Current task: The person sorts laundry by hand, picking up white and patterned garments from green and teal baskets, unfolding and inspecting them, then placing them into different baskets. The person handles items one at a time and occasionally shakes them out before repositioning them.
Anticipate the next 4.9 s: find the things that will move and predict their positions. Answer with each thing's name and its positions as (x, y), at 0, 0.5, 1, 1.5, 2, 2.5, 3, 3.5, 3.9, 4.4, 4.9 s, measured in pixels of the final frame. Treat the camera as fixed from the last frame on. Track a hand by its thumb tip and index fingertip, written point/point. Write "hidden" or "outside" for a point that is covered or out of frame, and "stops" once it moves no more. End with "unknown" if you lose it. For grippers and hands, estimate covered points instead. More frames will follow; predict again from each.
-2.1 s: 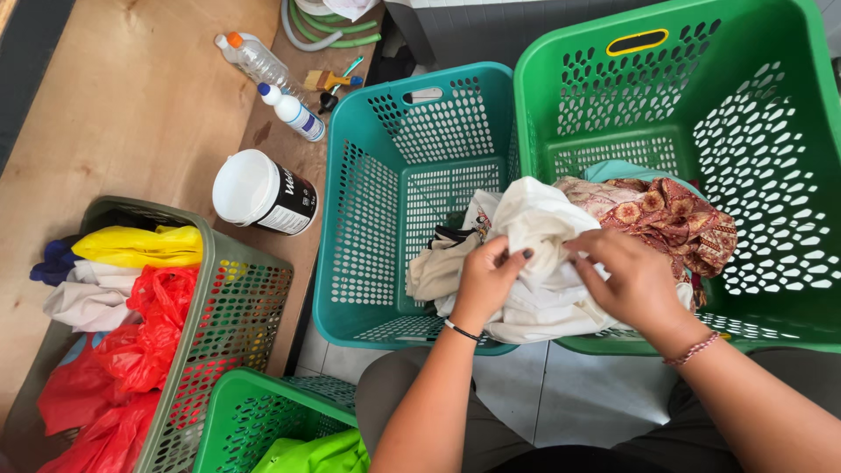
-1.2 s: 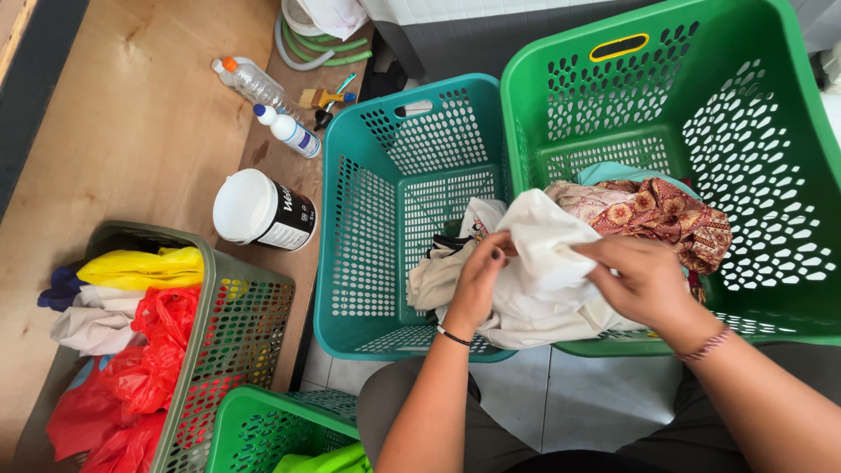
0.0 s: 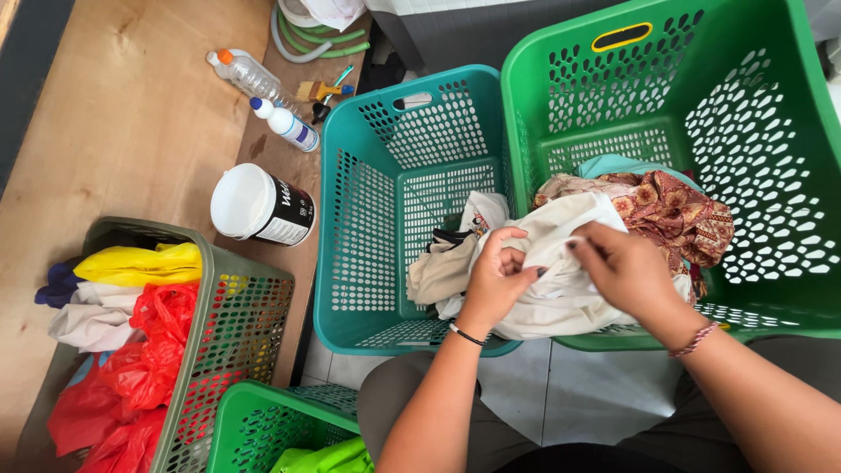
white shirt with blue print: (557, 267) (556, 264) (555, 269) (555, 261) (554, 261) (555, 266) (570, 252) (537, 261) (537, 261) (538, 261) (545, 266)
left hand: (536, 273)/(525, 238) (543, 275)/(540, 266) (510, 260)/(510, 255) (524, 266)/(523, 263) (531, 274)/(530, 271) (555, 297)/(516, 228) (460, 243)/(465, 227) (535, 266)/(531, 253) (537, 274)/(521, 247) (542, 276)/(542, 266) (513, 261)/(512, 254)
right hand: (576, 250)/(581, 247) (576, 244)/(575, 252) (582, 245)/(589, 250) (561, 277)/(555, 266) (559, 275)/(558, 267) (602, 263)/(596, 255) (798, 196)/(781, 205) (557, 278)/(553, 265) (560, 266)/(561, 251) (569, 263)/(569, 254) (598, 234)/(606, 229)

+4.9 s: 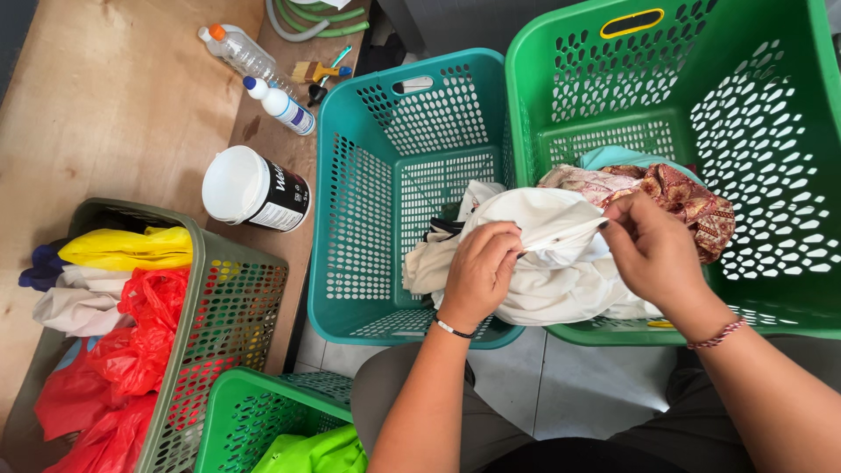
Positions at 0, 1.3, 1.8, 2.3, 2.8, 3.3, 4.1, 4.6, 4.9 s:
white shirt with blue print: (549, 256) (541, 253) (545, 256) (540, 257) (541, 250) (538, 249) (546, 253) (569, 246) (561, 250)
left hand: (517, 251)/(517, 244) (518, 248)/(515, 239) (521, 247)/(519, 232) (497, 230)/(509, 226) (533, 259)/(532, 240) (492, 232)/(497, 212) (544, 266)/(543, 240) (506, 265)/(510, 247) (454, 243)/(453, 232)
right hand: (606, 224)/(614, 219) (566, 263)/(565, 247) (590, 238)/(589, 232) (569, 239)/(568, 235) (565, 282)/(556, 270) (558, 284)/(551, 272) (582, 250)/(592, 251) (666, 211)/(661, 220) (764, 184)/(754, 192)

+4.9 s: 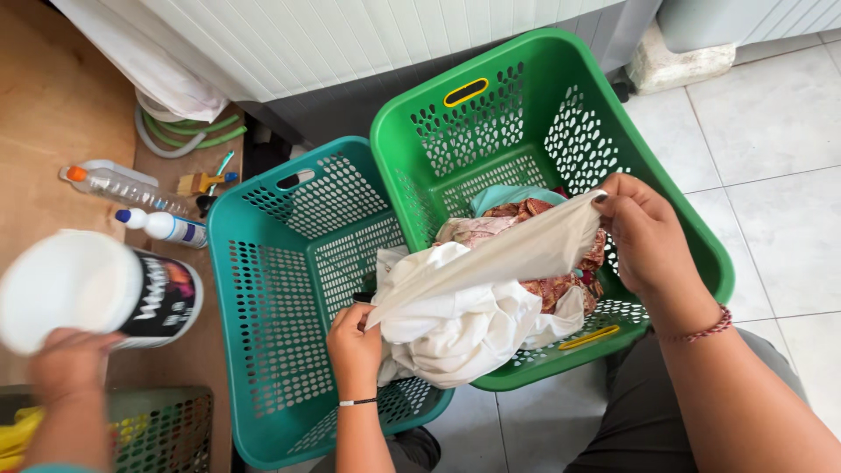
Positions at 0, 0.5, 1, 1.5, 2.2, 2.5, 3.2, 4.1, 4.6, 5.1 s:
white shirt with blue print: (470, 300) (446, 297) (455, 306) (458, 307) (459, 307) (457, 307) (451, 311) (449, 307) (448, 316) (444, 314)
left hand: (378, 319)/(375, 308) (459, 324)/(461, 319) (416, 315)/(418, 291) (446, 314)/(448, 302) (435, 310)/(438, 302) (444, 311)/(447, 304) (456, 317)/(453, 302) (465, 320)/(455, 297) (431, 308)/(427, 302) (449, 319)/(436, 312)
right hand: (597, 205)/(593, 212) (460, 319)/(465, 310) (477, 317)/(476, 309) (485, 311)/(491, 290) (482, 332)/(482, 322) (494, 311)/(481, 297) (483, 315)/(479, 297) (474, 328)/(473, 321) (482, 335)/(479, 326) (479, 335)/(475, 329)

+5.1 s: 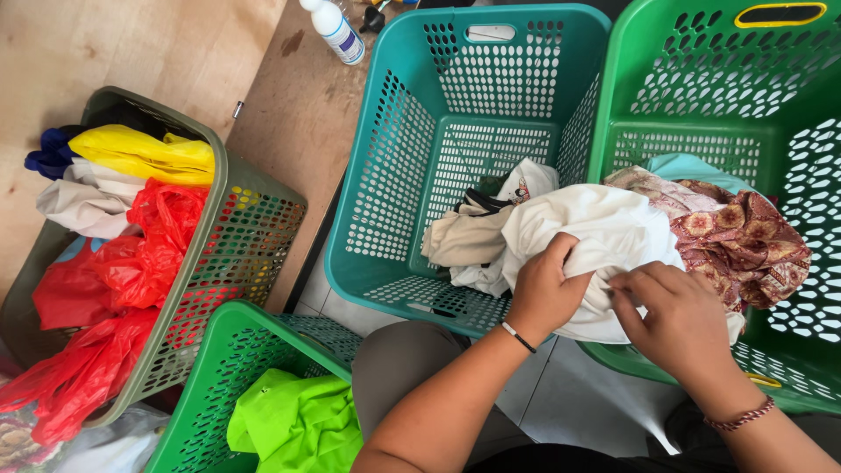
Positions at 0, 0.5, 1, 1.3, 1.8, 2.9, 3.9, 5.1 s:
left hand: (595, 262)/(582, 247) (586, 256)/(575, 233) (592, 260)/(580, 246) (581, 257)/(580, 246) (561, 230)/(564, 225) (580, 255)/(577, 234) (592, 279)/(588, 265) (596, 305)/(619, 238)
right hand: (617, 295)/(617, 287) (636, 292)/(640, 276) (655, 286)/(663, 285) (621, 293)/(629, 282) (641, 282)/(648, 283) (638, 296)/(642, 292) (645, 293)/(653, 292) (671, 285)/(664, 278)

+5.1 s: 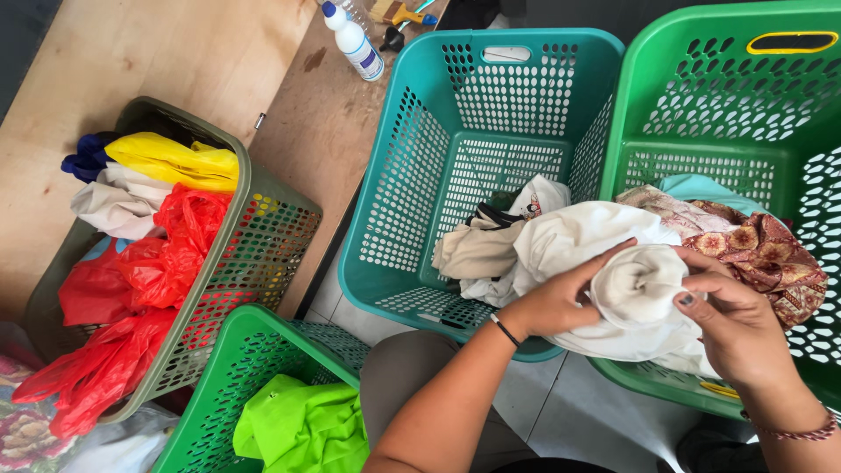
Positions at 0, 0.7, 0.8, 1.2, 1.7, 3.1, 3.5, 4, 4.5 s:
white shirt with blue print: (607, 279) (623, 277) (622, 275) (617, 282) (609, 277) (653, 284) (651, 279) (652, 271) (647, 276)
left hand: (607, 318)/(630, 252) (526, 223)/(537, 214) (506, 216)/(518, 208) (570, 252)/(565, 230) (601, 284)/(605, 282) (584, 279)/(601, 254) (577, 249)/(579, 260) (607, 304)/(622, 266) (577, 263)/(582, 262)
right hand: (682, 300)/(675, 293) (789, 288)/(779, 285) (825, 282)/(814, 277) (708, 301)/(720, 292) (634, 321)/(640, 289) (796, 273)/(780, 230) (754, 276)/(757, 243) (646, 288)/(637, 278) (768, 254)/(752, 249)

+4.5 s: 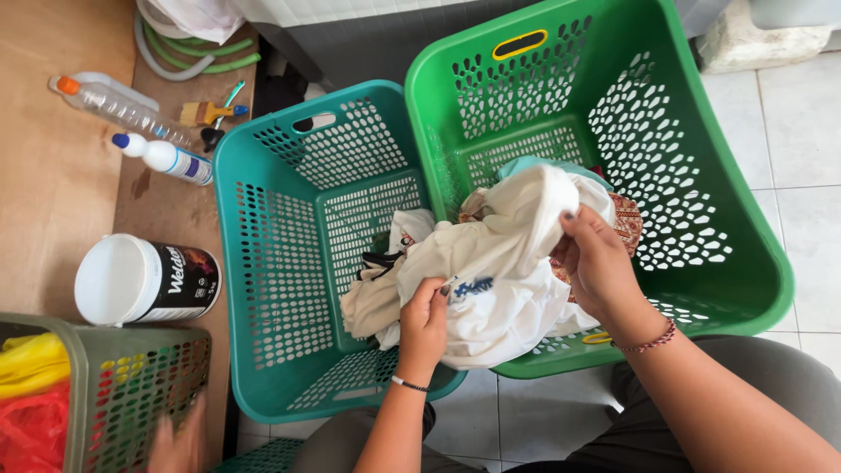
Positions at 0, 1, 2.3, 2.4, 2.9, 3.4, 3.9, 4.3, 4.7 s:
white shirt with blue print: (497, 276) (475, 272) (345, 339) (301, 334) (287, 366) (294, 348) (275, 328) (285, 346) (318, 357)
left hand: (442, 290)/(447, 286) (479, 318)/(462, 285) (146, 415)/(130, 408) (124, 423)/(80, 430) (191, 361)/(199, 351) (138, 433)/(143, 415) (135, 396)/(126, 378) (156, 378)/(153, 359) (170, 372)/(152, 351)
right hand: (565, 220)/(554, 221) (495, 271)/(479, 256) (304, 230)/(293, 207) (242, 225)/(244, 202) (170, 326)/(114, 271) (310, 291)/(309, 287) (283, 198)/(288, 205) (298, 249)/(281, 237) (319, 337)/(294, 324)

